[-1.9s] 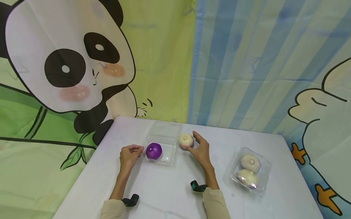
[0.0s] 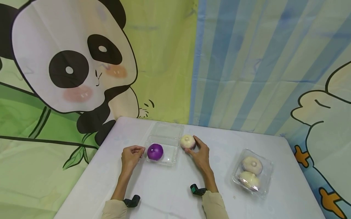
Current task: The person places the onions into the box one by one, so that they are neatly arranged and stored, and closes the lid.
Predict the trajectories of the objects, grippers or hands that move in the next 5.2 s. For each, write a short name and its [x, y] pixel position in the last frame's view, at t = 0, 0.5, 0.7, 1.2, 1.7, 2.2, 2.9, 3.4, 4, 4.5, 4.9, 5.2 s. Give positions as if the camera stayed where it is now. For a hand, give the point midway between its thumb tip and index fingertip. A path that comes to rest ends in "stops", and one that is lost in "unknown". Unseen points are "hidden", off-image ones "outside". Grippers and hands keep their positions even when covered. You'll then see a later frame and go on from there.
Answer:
white onion: [188, 142] [188, 142] [189, 142] [189, 141] [189, 140] [189, 140] [185, 141] [183, 141] [175, 144] [172, 145] [170, 147] [169, 150]
right hand: [188, 143] [189, 143] [189, 143] [190, 142] [190, 141] [190, 141] [186, 141] [183, 142] [176, 145] [172, 147] [170, 149] [169, 151]

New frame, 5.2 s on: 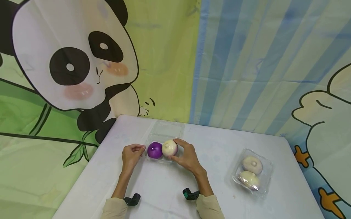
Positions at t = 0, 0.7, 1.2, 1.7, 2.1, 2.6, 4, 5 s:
right hand: [170, 149] [169, 150] [169, 151] [168, 152] [167, 152] [167, 152] [173, 140] [184, 135]

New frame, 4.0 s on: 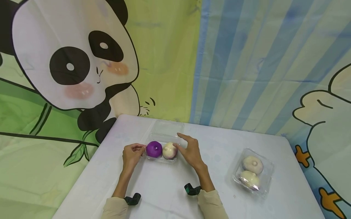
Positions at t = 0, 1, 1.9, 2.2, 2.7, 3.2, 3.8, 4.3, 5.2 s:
right hand: [174, 140] [184, 135] [183, 134] [184, 132] [185, 131] [184, 132] [185, 134] [186, 131] [182, 134]

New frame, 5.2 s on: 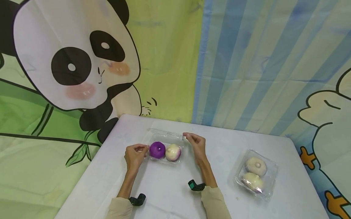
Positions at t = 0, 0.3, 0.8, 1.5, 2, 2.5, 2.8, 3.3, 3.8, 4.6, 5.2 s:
left hand: [146, 147] [145, 148] [142, 146] [145, 152] [145, 152] [145, 152] [145, 153] [144, 152] [145, 152] [145, 156] [145, 158]
right hand: [184, 135] [183, 139] [182, 141] [181, 141] [188, 137] [185, 155] [181, 160] [178, 165] stops

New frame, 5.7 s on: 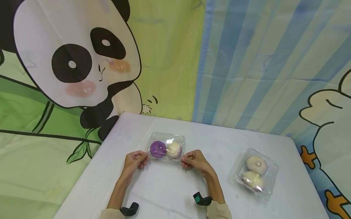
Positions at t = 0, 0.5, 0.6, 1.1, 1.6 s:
white onion: [174, 150] [174, 147] [173, 147] [171, 145] [154, 140]
clear plastic clamshell box: [166, 147] [165, 147] [165, 147] [163, 147] [151, 146]
purple onion: [158, 149] [158, 151] [158, 152] [158, 154] [151, 154]
left hand: [146, 156] [147, 159] [148, 160] [150, 163] [153, 164]
right hand: [180, 161] [187, 154] [187, 153] [190, 150] [191, 150]

